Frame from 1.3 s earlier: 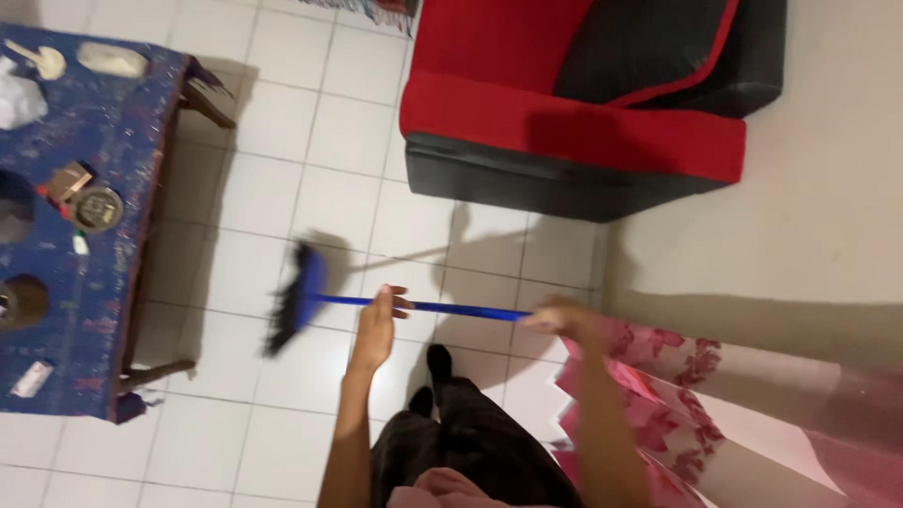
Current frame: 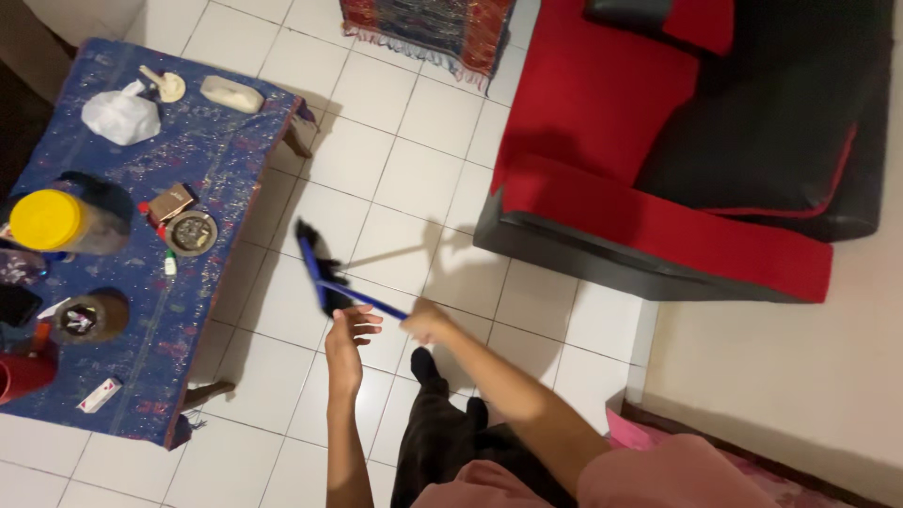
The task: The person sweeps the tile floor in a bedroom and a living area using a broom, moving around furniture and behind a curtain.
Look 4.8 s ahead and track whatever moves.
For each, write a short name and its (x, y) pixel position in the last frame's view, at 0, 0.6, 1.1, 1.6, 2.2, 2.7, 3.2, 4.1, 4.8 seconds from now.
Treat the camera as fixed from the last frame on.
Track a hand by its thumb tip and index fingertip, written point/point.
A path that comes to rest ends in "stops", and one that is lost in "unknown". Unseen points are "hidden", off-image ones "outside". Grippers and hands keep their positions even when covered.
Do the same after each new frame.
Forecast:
blue broom with black bristles: (346, 292) (468, 211) (307, 191) (380, 296) (479, 395) (324, 401) outside outside outside
left hand: (336, 308)/(370, 307) (288, 262)/(324, 262) (279, 245)/(300, 240) (326, 388)/(330, 364) outside outside outside outside outside
right hand: (407, 325)/(414, 329) (536, 223)/(558, 235) (372, 200)/(381, 203) (482, 330)/(485, 330) (407, 350)/(408, 352) (344, 377)/(341, 368) outside outside outside

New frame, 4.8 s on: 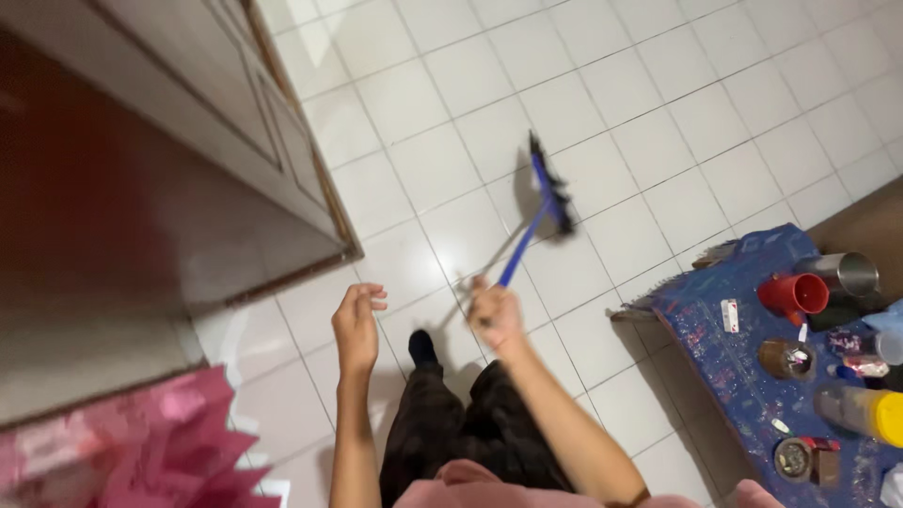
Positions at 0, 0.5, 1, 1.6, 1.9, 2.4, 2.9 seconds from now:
blue broom with black bristles: (529, 234) (407, 157) (603, 59) outside outside outside outside
left hand: (364, 290)/(384, 293) (392, 153)/(408, 164) (467, 61)/(480, 74) outside/(454, 0) outside outside outside
right hand: (483, 291)/(487, 286) (464, 168)/(470, 168) (655, 61)/(648, 62) outside outside outside outside

